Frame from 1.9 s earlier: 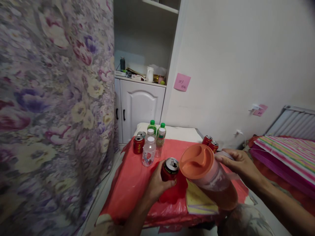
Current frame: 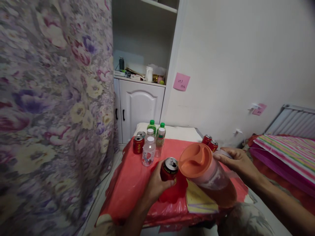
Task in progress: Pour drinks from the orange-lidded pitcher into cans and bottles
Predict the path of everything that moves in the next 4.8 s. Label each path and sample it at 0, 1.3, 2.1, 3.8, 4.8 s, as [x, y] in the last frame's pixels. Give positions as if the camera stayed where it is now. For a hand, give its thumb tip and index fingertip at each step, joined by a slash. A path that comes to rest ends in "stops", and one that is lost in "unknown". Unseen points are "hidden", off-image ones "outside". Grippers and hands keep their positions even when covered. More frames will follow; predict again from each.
right hand: [214, 155]/[223, 164] [211, 154]/[222, 165] [211, 155]/[220, 165] [212, 154]/[222, 164] [219, 155]/[231, 167]

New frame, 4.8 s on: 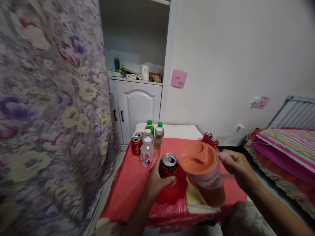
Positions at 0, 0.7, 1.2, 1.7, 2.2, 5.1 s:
orange-lidded pitcher: [204, 174] [206, 158] [206, 160] [206, 161] [205, 163] [207, 164]
left hand: [174, 178]/[169, 158] [175, 169]/[168, 155] [177, 171]/[169, 157] [176, 172]/[169, 158] [178, 175]/[170, 160] [175, 178]/[168, 160]
right hand: [218, 155]/[230, 166] [225, 153]/[229, 165] [224, 157]/[227, 168] [224, 158]/[226, 169] [223, 160]/[220, 165] unknown

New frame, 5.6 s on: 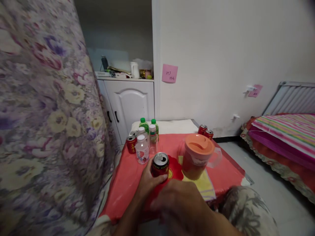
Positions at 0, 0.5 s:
right hand: [166, 226]/[157, 217] [160, 177]/[163, 157]

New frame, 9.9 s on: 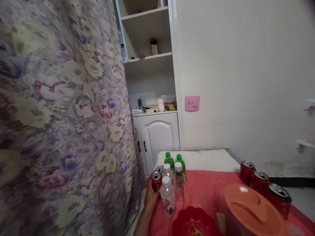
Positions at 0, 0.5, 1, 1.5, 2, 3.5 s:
red can with gold lettering: hidden [150, 190] outside outside outside outside

